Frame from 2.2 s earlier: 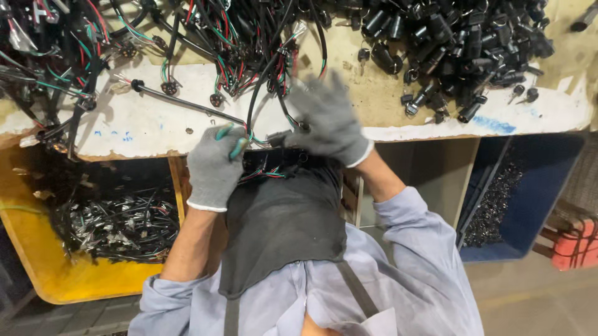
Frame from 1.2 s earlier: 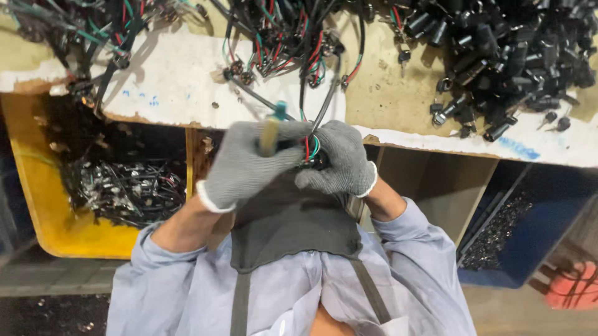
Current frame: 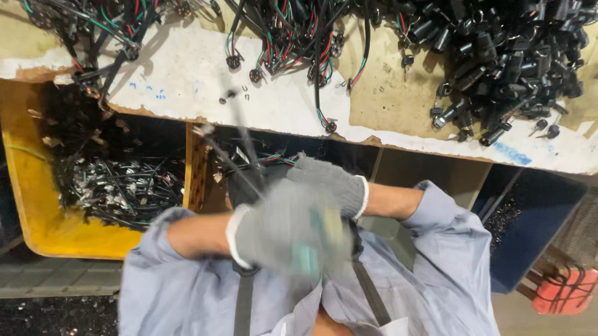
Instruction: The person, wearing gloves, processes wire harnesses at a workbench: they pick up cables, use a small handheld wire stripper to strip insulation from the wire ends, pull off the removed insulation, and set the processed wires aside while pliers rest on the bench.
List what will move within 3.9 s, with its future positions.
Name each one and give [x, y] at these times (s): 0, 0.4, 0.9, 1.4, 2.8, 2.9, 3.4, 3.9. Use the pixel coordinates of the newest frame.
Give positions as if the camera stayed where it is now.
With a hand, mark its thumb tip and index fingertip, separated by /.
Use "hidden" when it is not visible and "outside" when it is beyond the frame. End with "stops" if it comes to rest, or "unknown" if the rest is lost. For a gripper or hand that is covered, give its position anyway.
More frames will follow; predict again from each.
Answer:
teal-handled pliers: [318, 243] [331, 116] [284, 117] [277, 102] [283, 77] [277, 97] [275, 100] [278, 113]
black wire harness: [318, 65] [307, 76] [288, 72] [295, 66] [254, 162] hidden hidden hidden
black wire harness: hidden hidden hidden hidden hidden [307, 50] [309, 51] [331, 71]
black ignition lock barrel: hidden hidden [444, 33] [415, 100] [292, 165] hidden hidden hidden
black ignition lock barrel: hidden hidden hidden hidden hidden hidden [415, 36] [321, 151]
left hand: [319, 260]/[334, 244] [339, 132]/[329, 126] [284, 137]/[284, 124] [274, 117]/[282, 103] [276, 84]/[278, 77] [279, 99]/[277, 94] [274, 113]/[278, 100] [302, 140]/[311, 118]
right hand: [296, 205]/[288, 187] [316, 190]/[314, 172] [437, 34]/[461, 17] [388, 80]/[400, 83] [305, 173]/[306, 155] [347, 122]/[345, 106] [412, 39]/[419, 23] [305, 150]/[309, 121]

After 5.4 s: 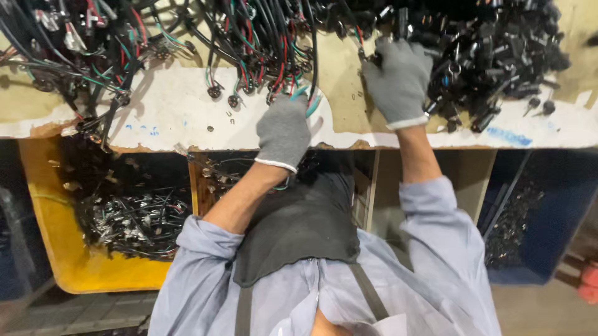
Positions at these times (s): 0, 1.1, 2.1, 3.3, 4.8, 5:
teal-handled pliers: [305, 99] [195, 171] [289, 141] [247, 147] [259, 117] [259, 115]
black wire harness: [315, 56] [304, 113] [215, 156] hidden hidden hidden
black ignition lock barrel: [376, 58] [299, 175] hidden hidden hidden hidden
left hand: [318, 120]/[303, 104] [260, 179]/[259, 172] [317, 166]/[310, 156] [284, 162]/[284, 134] [263, 125]/[263, 116] [263, 124]/[264, 113]
right hand: [369, 65]/[382, 51] [290, 187]/[301, 161] [290, 216]/[287, 190] [312, 152]/[324, 137] [406, 69]/[423, 59] [388, 67]/[395, 48]

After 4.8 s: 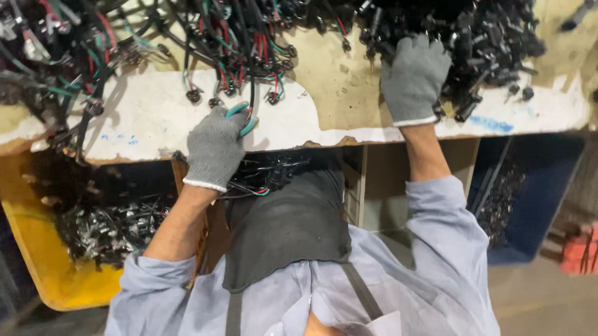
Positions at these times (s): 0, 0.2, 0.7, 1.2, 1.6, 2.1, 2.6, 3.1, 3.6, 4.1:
teal-handled pliers: [243, 119] [242, 117] [200, 115] [262, 135] [169, 209] [282, 80] [263, 102] [287, 97] [284, 100] [257, 142]
black wire harness: [252, 70] [253, 68] [252, 64] [290, 83] [275, 114] [251, 184] hidden hidden hidden hidden
black wire harness: hidden hidden hidden hidden hidden hidden [276, 63] [272, 37] [271, 39] [286, 87]
black ignition lock barrel: hidden [373, 43] [337, 46] [304, 157] [284, 178] hidden hidden hidden hidden hidden
black ignition lock barrel: hidden hidden hidden hidden hidden hidden [358, 37] [336, 121] [323, 134] [295, 162]
left hand: [247, 127]/[247, 118] [248, 126]/[248, 115] [234, 139]/[233, 119] [291, 148]/[290, 122] [241, 229]/[237, 194] [296, 101]/[281, 94] [277, 121]/[265, 115] [297, 117]/[285, 109] [288, 115]/[280, 103] [284, 156]/[286, 131]
right hand: [388, 63]/[404, 51] [370, 61]/[376, 42] [318, 52]/[337, 32] [286, 172]/[285, 135] [282, 184]/[283, 170] [292, 168]/[291, 147] [360, 42]/[364, 26] [327, 120]/[324, 117] [305, 135]/[308, 122] [283, 190]/[276, 145]

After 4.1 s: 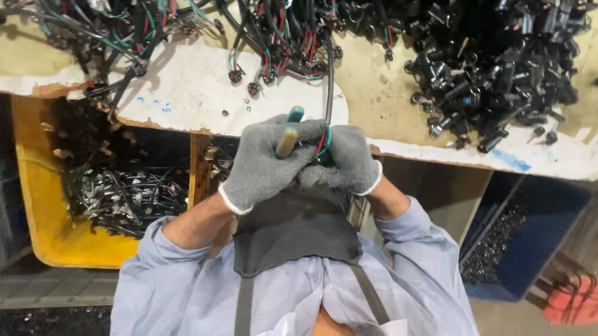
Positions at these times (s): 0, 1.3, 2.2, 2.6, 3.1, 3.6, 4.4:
teal-handled pliers: [291, 132] [265, 100] [285, 121] [186, 179] [315, 114] [198, 119] [243, 107]
black wire harness: hidden [277, 53] [330, 102] [314, 120] [229, 140] hidden hidden
black wire harness: hidden hidden hidden hidden hidden [213, 68] [239, 67]
black ignition lock barrel: hidden hidden [322, 155] [303, 173] hidden hidden hidden
black ignition lock barrel: hidden hidden hidden hidden hidden [413, 49] [338, 141]
left hand: [314, 151]/[321, 127] [275, 107]/[270, 99] [305, 149]/[312, 125] [262, 197]/[263, 180] [324, 138]/[314, 129] [215, 117]/[211, 107] [249, 116]/[248, 106]
right hand: [305, 183]/[306, 139] [399, 41]/[416, 19] [302, 159]/[317, 132] [292, 187]/[304, 165] [283, 207]/[280, 184] [404, 67]/[402, 57] [313, 142]/[329, 128]

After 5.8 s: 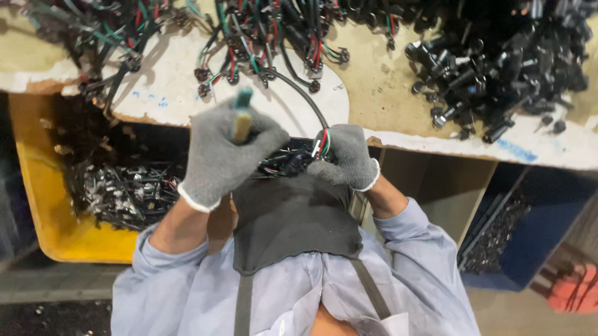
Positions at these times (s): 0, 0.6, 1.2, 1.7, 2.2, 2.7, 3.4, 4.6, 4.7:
teal-handled pliers: [242, 116] [205, 108] [264, 190] [158, 37] [270, 99] [269, 102] [270, 137] [253, 85] [262, 82]
black wire harness: [304, 93] [303, 92] [282, 108] [261, 161] hidden hidden hidden hidden hidden
black wire harness: hidden hidden hidden hidden [253, 48] [245, 41] [278, 93] hidden hidden
black wire harness: hidden hidden hidden hidden hidden hidden hidden [266, 45] [270, 30]
black ignition lock barrel: [320, 155] [321, 157] [307, 160] [297, 162] hidden hidden hidden hidden hidden
black ignition lock barrel: hidden hidden hidden hidden hidden [451, 77] [298, 148] hidden hidden
left hand: [289, 142]/[285, 135] [265, 137]/[266, 152] [317, 207]/[318, 182] [245, 61]/[246, 62] [278, 110]/[272, 105] [273, 109]/[273, 100] [282, 142]/[286, 126] [270, 96]/[261, 92] [279, 101]/[266, 86]
right hand: [303, 174]/[317, 153] [296, 175]/[313, 156] [307, 171]/[315, 153] [301, 188]/[297, 180] [334, 157]/[338, 147] [421, 58]/[437, 59] [283, 171]/[287, 135] [412, 34]/[433, 33] outside/[436, 4]

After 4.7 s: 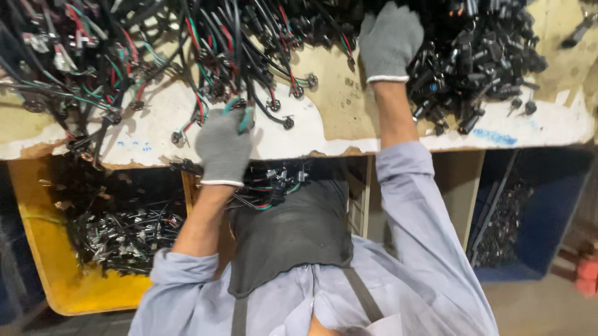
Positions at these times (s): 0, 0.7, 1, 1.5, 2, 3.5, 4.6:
teal-handled pliers: [239, 113] [205, 130] [259, 146] [298, 279] [229, 95] [235, 140] [260, 164]
black wire harness: [239, 65] [257, 106] [287, 99] [242, 177] hidden hidden hidden
black wire harness: hidden hidden [235, 114] [235, 114] [243, 81] [250, 93] [263, 110]
black ignition lock barrel: hidden [305, 141] [292, 166] hidden hidden hidden hidden
black ignition lock barrel: hidden hidden hidden hidden hidden [317, 147] [290, 169]
left hand: [259, 127]/[244, 116] [248, 148]/[245, 128] [274, 155]/[276, 131] [307, 258]/[307, 243] [250, 107]/[239, 113] [244, 143]/[239, 135] [275, 172]/[278, 154]
right hand: [368, 14]/[389, 16] [288, 144]/[299, 131] [276, 188]/[276, 150] [281, 223]/[275, 205] [263, 96]/[277, 88] [313, 146]/[312, 150] [276, 195]/[272, 157]

